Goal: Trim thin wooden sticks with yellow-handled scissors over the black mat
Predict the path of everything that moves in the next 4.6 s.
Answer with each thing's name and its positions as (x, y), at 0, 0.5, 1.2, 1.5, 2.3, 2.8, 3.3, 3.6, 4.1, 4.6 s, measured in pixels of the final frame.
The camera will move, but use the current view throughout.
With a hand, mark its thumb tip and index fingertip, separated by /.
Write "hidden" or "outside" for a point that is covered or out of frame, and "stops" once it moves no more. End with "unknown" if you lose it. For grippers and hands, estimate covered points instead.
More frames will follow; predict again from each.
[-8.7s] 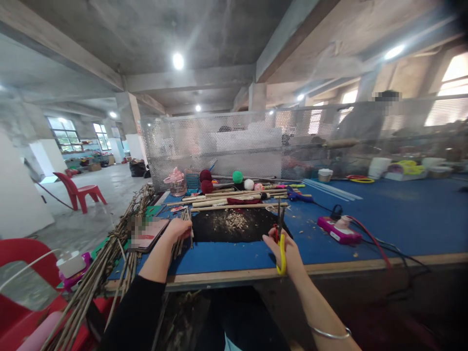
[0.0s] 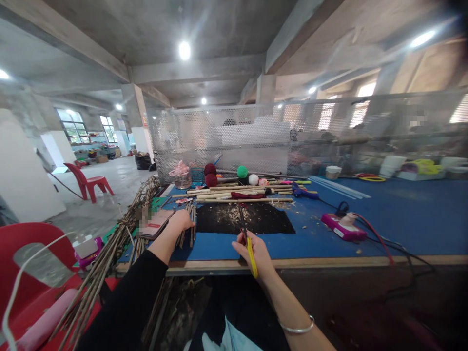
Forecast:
yellow-handled scissors: (248, 244) (248, 245) (248, 243) (252, 242) (255, 198) (260, 202) (256, 215) (250, 219) stops
thin wooden stick: hidden hidden (188, 212) (218, 213) (246, 242) (234, 235) (238, 232) (241, 232) (241, 234) (242, 236)
left hand: (194, 225)/(187, 223) (191, 224)/(188, 227) (191, 211)/(189, 215) (222, 210)/(223, 208) (246, 218)/(248, 221) (241, 212)/(241, 217) (237, 211)/(237, 208) (239, 213)/(239, 210) (239, 215)/(239, 212) (240, 216)/(239, 217)
right hand: (233, 243)/(239, 245) (233, 243)/(240, 245) (233, 243)/(240, 245) (235, 239)/(241, 242) (240, 203)/(245, 202) (252, 195)/(249, 204) (244, 215)/(248, 219) (237, 221)/(241, 224) (233, 219)/(241, 223) (234, 219)/(246, 226)

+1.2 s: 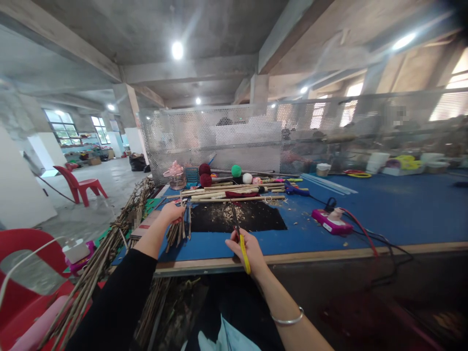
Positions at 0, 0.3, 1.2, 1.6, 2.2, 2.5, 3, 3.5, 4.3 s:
yellow-handled scissors: (241, 241) (245, 239) (248, 197) (253, 200) (249, 213) (243, 217) stops
thin wooden stick: (182, 213) (212, 212) (239, 239) (228, 233) (232, 230) (235, 230) stops
left hand: (186, 212)/(184, 215) (216, 209)/(217, 207) (239, 216)/(242, 219) (235, 211)/(235, 215) (231, 210)/(231, 207) (233, 212)/(233, 209) (233, 213)/(233, 211) (234, 215)/(233, 215) (234, 216)/(234, 215)
right hand: (226, 241)/(234, 243) (229, 237)/(234, 240) (234, 202)/(239, 201) (245, 194)/(243, 202) (237, 213)/(242, 217) (231, 220)/(235, 223) (227, 217)/(235, 222) (229, 218)/(241, 224) (230, 220)/(244, 218)

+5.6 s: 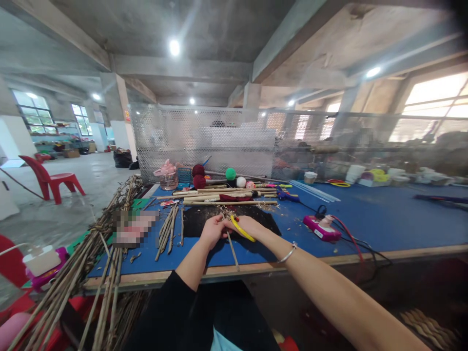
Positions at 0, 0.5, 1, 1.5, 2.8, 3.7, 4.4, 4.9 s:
yellow-handled scissors: (235, 223) (235, 224) (235, 223) (235, 223) (242, 214) (232, 217) (230, 221) (231, 221)
thin wooden stick: (230, 240) (229, 239) (230, 240) (230, 240) (223, 233) stops
left hand: (231, 220)/(233, 217) (231, 221)/(232, 217) (230, 220)/(232, 220) (228, 219)/(230, 221) (226, 218)/(226, 214) (226, 213)/(225, 210) (225, 214)/(225, 215) (226, 215)/(225, 215)

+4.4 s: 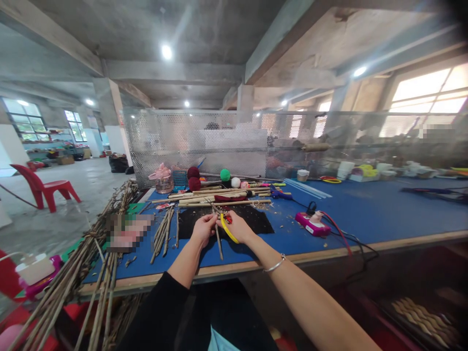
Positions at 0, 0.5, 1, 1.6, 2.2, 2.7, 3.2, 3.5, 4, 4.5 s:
thin wooden stick: (217, 232) (218, 234) (221, 236) stops
right hand: (218, 223)/(224, 219) (218, 221)/(225, 220) (218, 223)/(226, 221) (221, 224)/(229, 223) (229, 223)/(237, 220) (223, 227)/(233, 226) (217, 225)/(226, 224) (218, 226)/(225, 225) (219, 230)/(229, 228) (219, 230)/(227, 224)

